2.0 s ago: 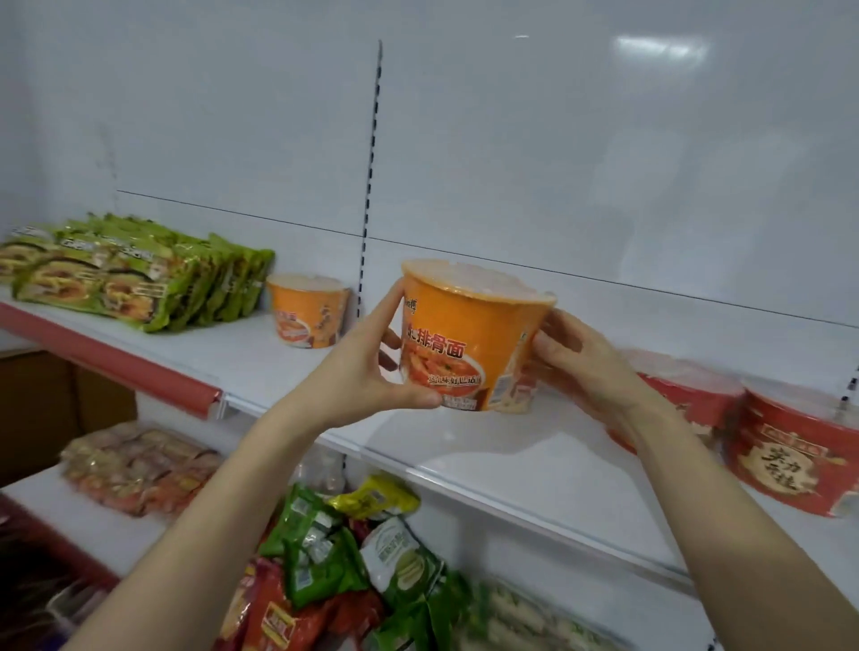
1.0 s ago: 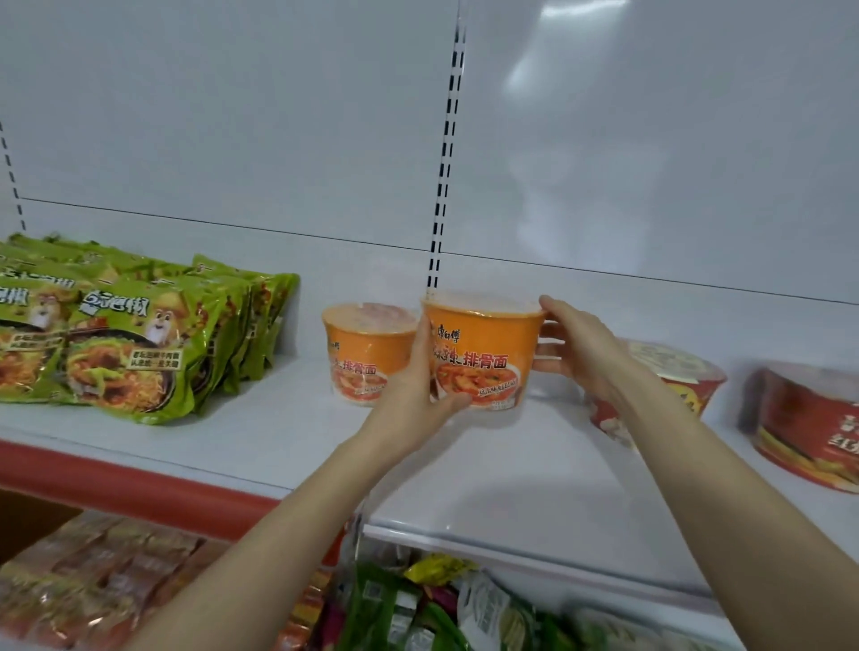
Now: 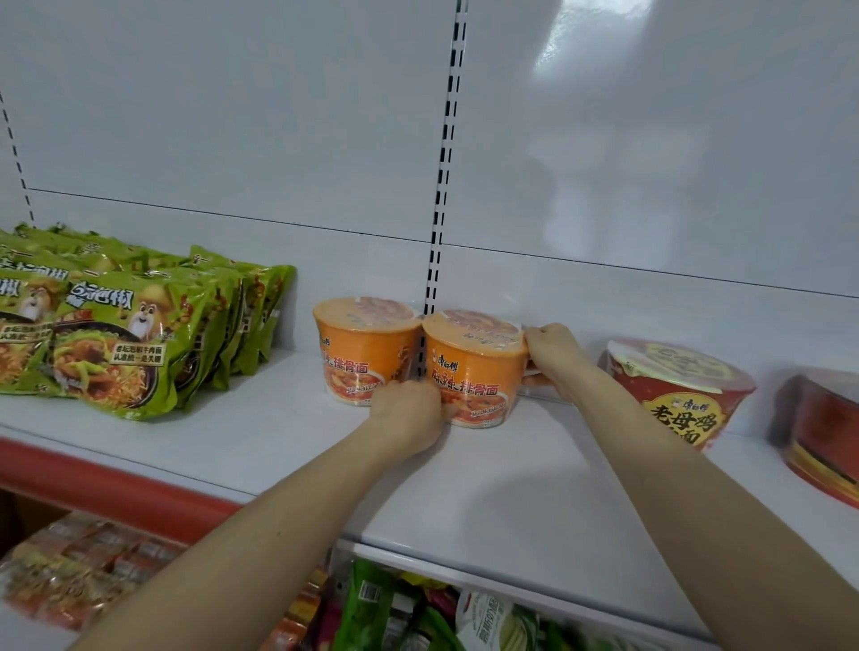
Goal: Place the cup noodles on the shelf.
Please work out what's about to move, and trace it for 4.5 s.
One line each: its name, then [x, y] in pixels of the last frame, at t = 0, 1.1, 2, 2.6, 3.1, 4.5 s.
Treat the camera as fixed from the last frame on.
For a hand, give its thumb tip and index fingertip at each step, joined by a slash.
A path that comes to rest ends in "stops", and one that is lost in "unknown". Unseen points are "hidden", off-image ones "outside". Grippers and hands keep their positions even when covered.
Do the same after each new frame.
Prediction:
right hand: [528, 332]/[515, 349] outside outside outside outside outside

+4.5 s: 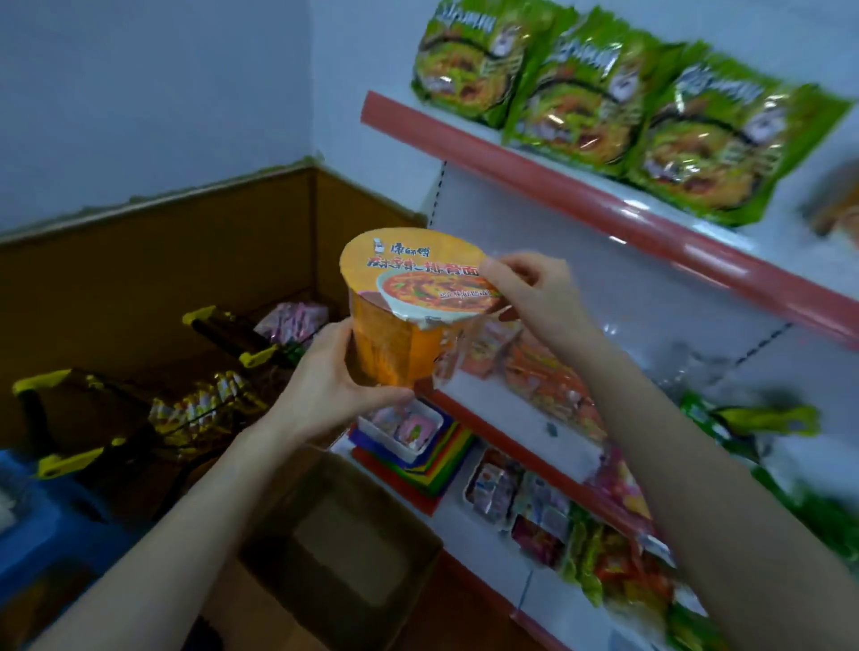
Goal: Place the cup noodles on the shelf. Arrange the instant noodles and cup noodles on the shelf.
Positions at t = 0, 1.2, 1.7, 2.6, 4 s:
orange noodle cup: [416, 306] outside outside outside outside
left hand: [424, 395]/[385, 314] outside outside outside outside
right hand: [480, 261]/[478, 282] outside outside outside outside

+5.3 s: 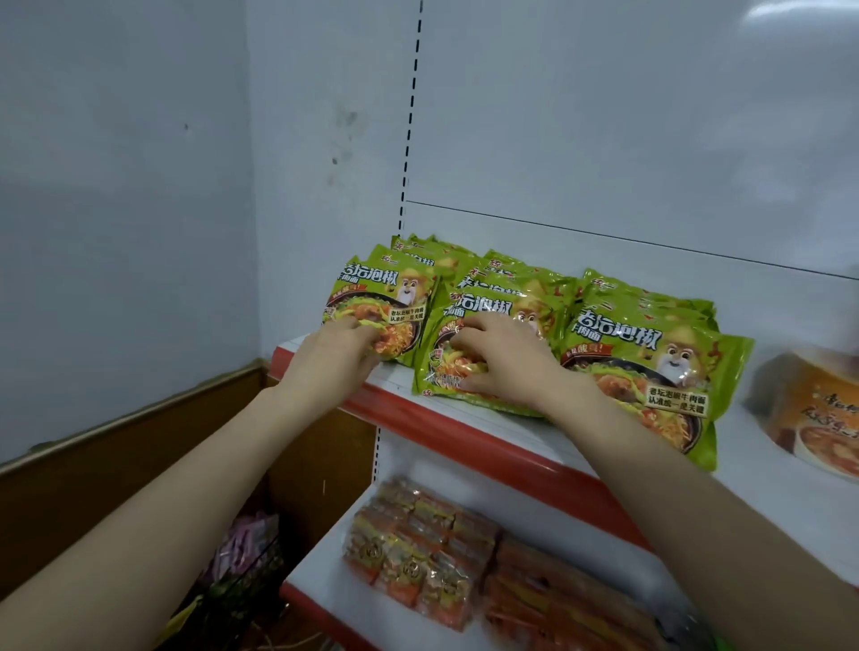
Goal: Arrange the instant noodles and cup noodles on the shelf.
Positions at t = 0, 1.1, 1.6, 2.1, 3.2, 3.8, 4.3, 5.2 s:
green noodle packet: [483, 342] [493, 333] [493, 333] [500, 333] [488, 326] [493, 332] [479, 331] [481, 331]
green noodle packet: [647, 383] [647, 383] [647, 383] [647, 383] [647, 383] [634, 379] [619, 375] [627, 382]
left hand: [380, 350]/[379, 330] [379, 324]/[365, 288] [370, 303]/[382, 274] [380, 304]/[395, 278] [451, 370]/[471, 306] [476, 371]/[499, 316] [560, 402]/[578, 326] [577, 414]/[601, 340]
right hand: [455, 376]/[446, 335] [416, 401]/[414, 351] [416, 387]/[416, 343] [420, 380]/[419, 336] [452, 361]/[470, 317] [564, 401]/[572, 348] [562, 410]/[591, 357] [635, 346]/[658, 331]

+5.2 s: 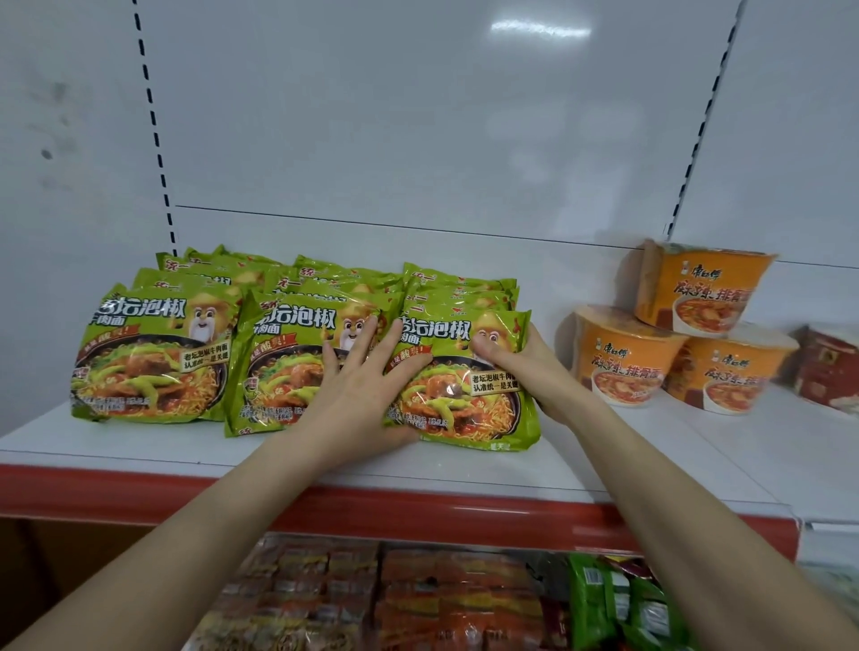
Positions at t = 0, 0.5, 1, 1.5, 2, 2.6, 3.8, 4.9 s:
left hand: [424, 426]/[431, 342] [429, 425]/[427, 342] [435, 428]/[428, 344] [476, 444]/[451, 401] [699, 576]/[625, 563] [769, 457]/[693, 450] [647, 332]/[638, 316] [643, 339]/[630, 337]
right hand: [463, 343]/[478, 319] [465, 362]/[491, 314] [481, 436]/[486, 329] [517, 389]/[533, 316] [764, 465]/[758, 421] [823, 390]/[803, 365] [758, 279]/[769, 241] [762, 266]/[764, 238]

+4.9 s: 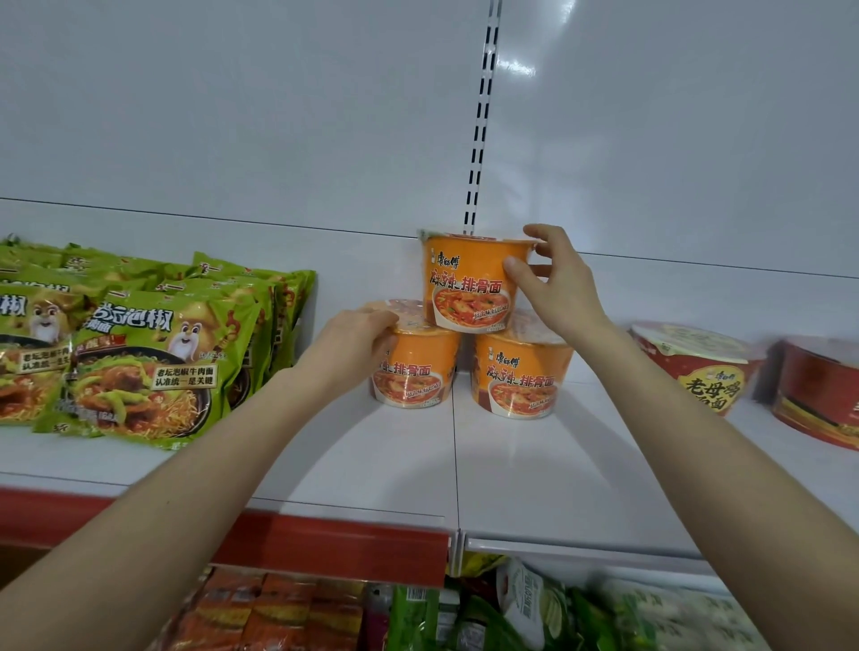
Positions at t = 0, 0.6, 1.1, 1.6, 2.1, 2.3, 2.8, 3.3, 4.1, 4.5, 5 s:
left hand: [389, 332]/[390, 330] [386, 328]/[386, 330] [385, 327]/[385, 332] [390, 325]/[389, 314] [455, 304]/[404, 263] [453, 314]/[417, 276] [456, 315]/[422, 282] [455, 312]/[419, 279] [449, 310]/[419, 298] [573, 391]/[546, 368] [735, 401]/[708, 362]
right hand: [508, 253]/[525, 223] [502, 259]/[518, 230] [502, 261]/[517, 229] [501, 261]/[524, 222] [560, 348]/[548, 325] [553, 355]/[548, 330] [553, 354]/[546, 331] [554, 353]/[548, 332] [562, 344]/[557, 314] [622, 383]/[614, 368] [854, 442]/[831, 415]

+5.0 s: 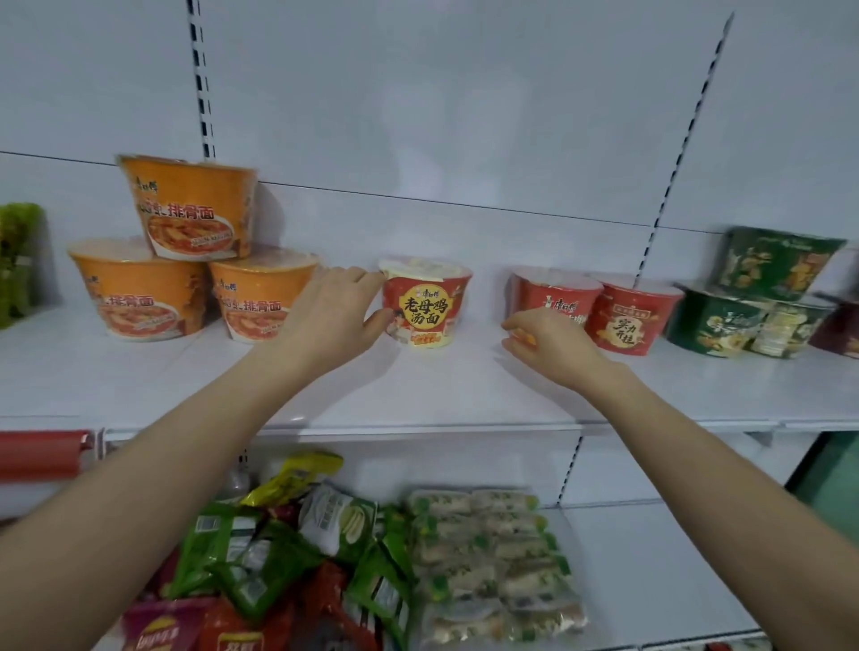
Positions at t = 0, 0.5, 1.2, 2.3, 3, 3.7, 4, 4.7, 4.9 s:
red and yellow noodle cup: [424, 302] [428, 302] [424, 303] [444, 302] stops
red noodle cup: [631, 315] [631, 315] [631, 315] [616, 315] [628, 318] [612, 316] [608, 316] stops
left hand: [387, 303]/[379, 274] [405, 291]/[405, 259] [400, 266]/[397, 258] [643, 378]/[600, 366] [558, 314]/[556, 288] [548, 324]/[553, 293] [548, 325]/[555, 292] [544, 322]/[555, 289] [542, 320]/[551, 284]
right hand: [504, 336]/[502, 319] [463, 331]/[482, 295] [437, 330]/[454, 293] [676, 319]/[669, 311] [659, 290]/[660, 288] [658, 301]/[658, 291] [674, 307]/[660, 288] [661, 305]/[658, 288] [666, 308]/[664, 285]

